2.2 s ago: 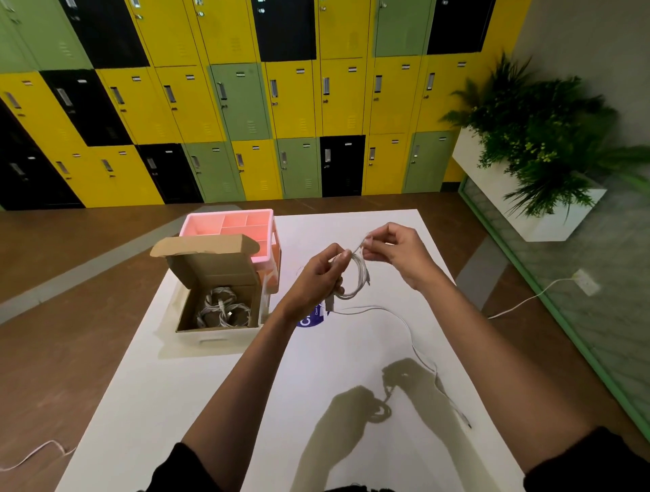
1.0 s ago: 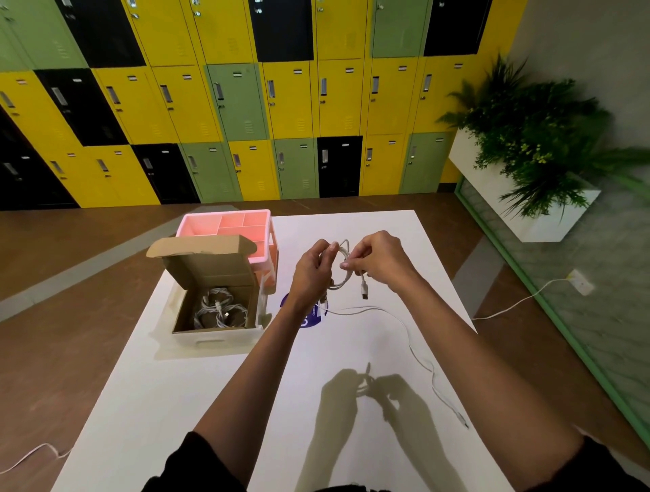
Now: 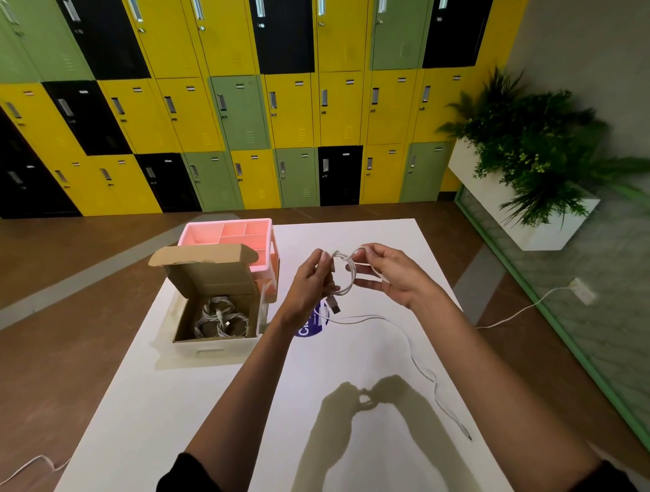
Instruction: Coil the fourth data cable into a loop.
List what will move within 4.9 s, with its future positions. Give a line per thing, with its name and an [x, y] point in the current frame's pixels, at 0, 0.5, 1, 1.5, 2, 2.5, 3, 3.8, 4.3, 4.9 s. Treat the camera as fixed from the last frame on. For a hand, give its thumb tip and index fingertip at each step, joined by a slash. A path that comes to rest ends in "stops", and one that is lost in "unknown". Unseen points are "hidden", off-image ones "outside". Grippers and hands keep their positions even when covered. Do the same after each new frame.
left hand: [328, 255]/[333, 272] [340, 254]/[344, 265] [350, 256]/[347, 263] [346, 255]/[346, 267] [340, 254]/[340, 264] [339, 253]/[337, 263] [340, 257]/[338, 268] [333, 252]/[336, 262] [353, 261]/[360, 258] [354, 251]/[353, 251]
right hand: [363, 250]/[353, 257] [368, 250]/[358, 252] [367, 249]/[355, 255] [362, 254]/[358, 252] [353, 260]/[349, 258] [348, 278]/[344, 268] [353, 275]/[354, 278] [362, 262]/[351, 270] [374, 256]/[364, 261] [361, 263]/[353, 258]

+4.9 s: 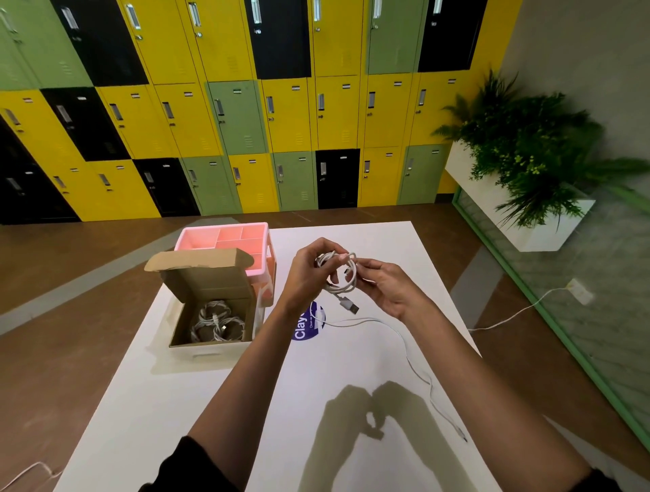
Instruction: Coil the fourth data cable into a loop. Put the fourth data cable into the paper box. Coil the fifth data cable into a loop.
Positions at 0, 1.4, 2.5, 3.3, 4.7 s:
white USB data cable: [337, 273] [328, 281] [229, 313] stops
white USB data cable: [390, 326] [390, 326] [390, 326] [390, 326] [324, 324]
left hand: [346, 255]/[346, 255] [334, 264]/[336, 264] [220, 314]/[225, 318] [212, 314]/[207, 313] [291, 277]/[294, 282]
right hand: [354, 267]/[346, 262] [346, 299]/[335, 288] [237, 319]/[242, 320] [235, 312]/[236, 321] [313, 270]/[309, 274]

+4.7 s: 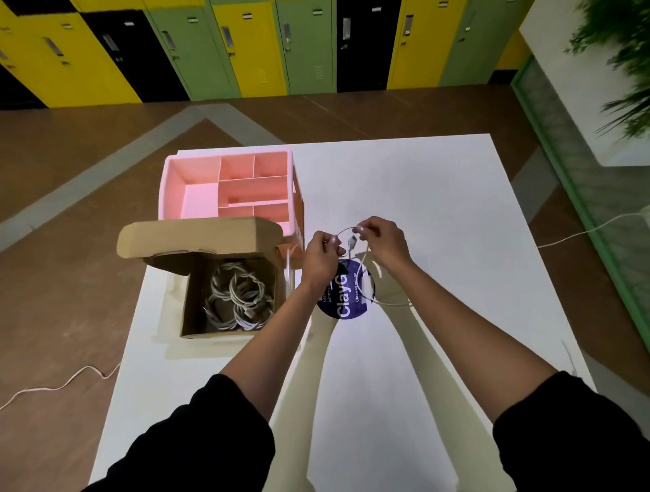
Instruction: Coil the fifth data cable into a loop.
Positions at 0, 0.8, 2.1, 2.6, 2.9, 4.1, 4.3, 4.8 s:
white USB data cable: [363, 274] [394, 214] [482, 269] [482, 264] [456, 245] [426, 243] [432, 251] [428, 268]
left hand: [331, 236]/[335, 242] [363, 241]/[401, 240] [451, 307]/[494, 359] [460, 314]/[480, 366] [446, 303]/[503, 309] [465, 320]/[492, 300] [477, 320]/[539, 336] [495, 347]/[485, 389]
right hand: [363, 227]/[357, 231] [415, 234]/[405, 246] [483, 300]/[476, 316] [493, 298]/[487, 317] [492, 285]/[477, 307] [518, 295]/[523, 326] [535, 276]/[527, 307] [506, 301]/[485, 357]

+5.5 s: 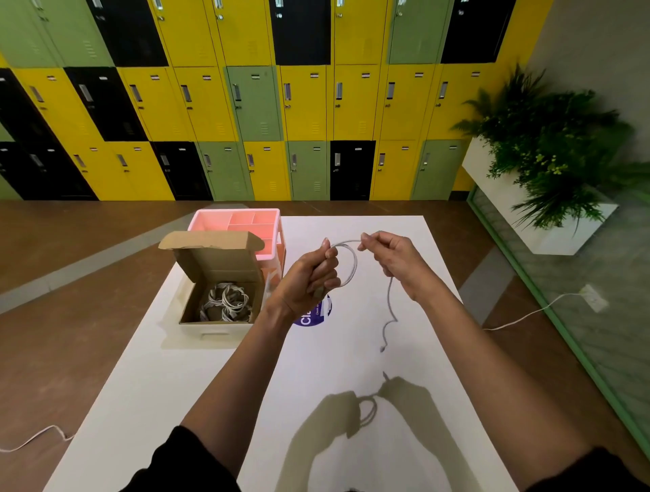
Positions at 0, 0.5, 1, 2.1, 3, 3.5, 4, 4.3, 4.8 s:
white USB data cable: [347, 263] [335, 263] [336, 268] [349, 273] [363, 264] [350, 265] [361, 275] [359, 272] [351, 267]
left hand: [329, 242]/[337, 256] [326, 237]/[345, 229] [341, 252]/[348, 243] [343, 251]/[336, 268] [348, 246]/[339, 263] [333, 244]/[324, 261] [350, 252]/[337, 269] [347, 250]/[340, 271] [339, 246]/[340, 268]
right hand: [362, 234]/[360, 251] [347, 283]/[340, 300] [338, 270]/[349, 294] [352, 245]/[360, 271] [358, 239]/[364, 255] [369, 262]/[358, 269] [376, 243]/[369, 244] [362, 261]/[355, 259] [355, 270]/[361, 260]

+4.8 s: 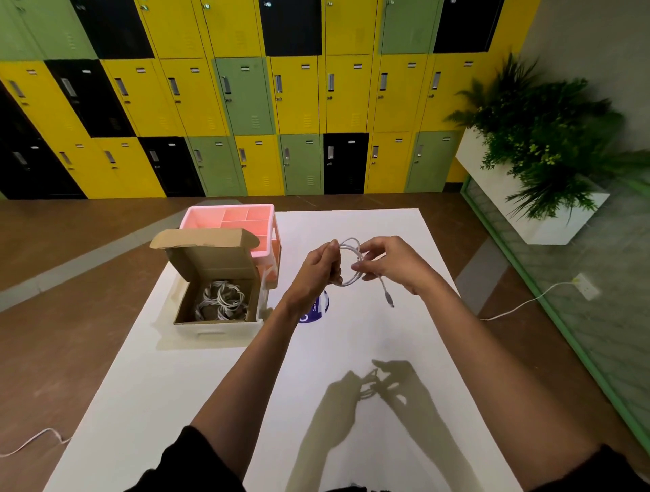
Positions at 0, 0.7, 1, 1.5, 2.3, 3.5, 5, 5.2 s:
left hand: [336, 242]/[338, 265] [335, 245]/[339, 267] [328, 250]/[333, 269] [335, 267]/[346, 281] [332, 247]/[336, 266] [336, 245]/[341, 259] [348, 241]/[359, 253] [355, 246]/[357, 254]
right hand: [352, 266]/[358, 256] [358, 258]/[345, 260] [366, 244]/[351, 253] [368, 240]/[361, 246] [367, 253]/[358, 258] [350, 263]/[346, 254] [371, 245]/[365, 253] [371, 244]/[363, 253]

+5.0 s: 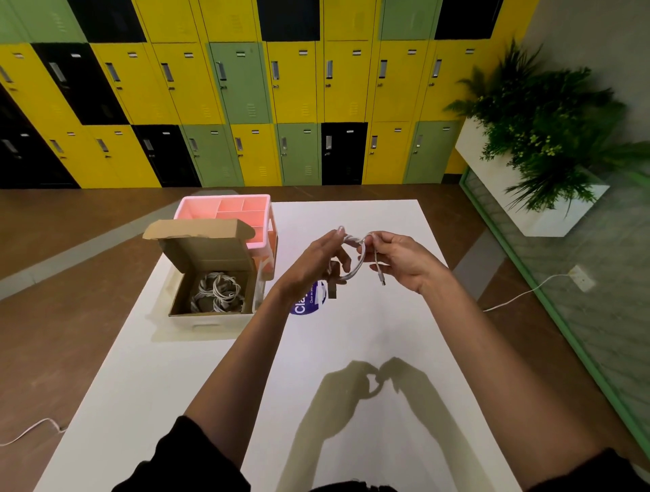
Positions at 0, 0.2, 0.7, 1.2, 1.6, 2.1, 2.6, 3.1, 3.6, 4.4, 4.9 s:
left hand: [345, 232]/[356, 245] [353, 237]/[355, 246] [348, 238]/[351, 248] [360, 234]/[363, 247] [355, 232]/[358, 245] [349, 236]/[351, 246] [344, 238]/[342, 247] [343, 235]/[346, 247] [349, 240]/[358, 238] [358, 233]/[353, 236] [348, 234]/[342, 238]
right hand: [369, 237]/[363, 244] [369, 235]/[361, 244] [372, 243]/[362, 245] [378, 229]/[370, 224] [366, 238]/[366, 233] [358, 236]/[352, 245] [357, 238]/[356, 240] [369, 227]/[362, 230] [369, 227]/[366, 228] [366, 244]/[360, 242] [362, 238]/[353, 242]

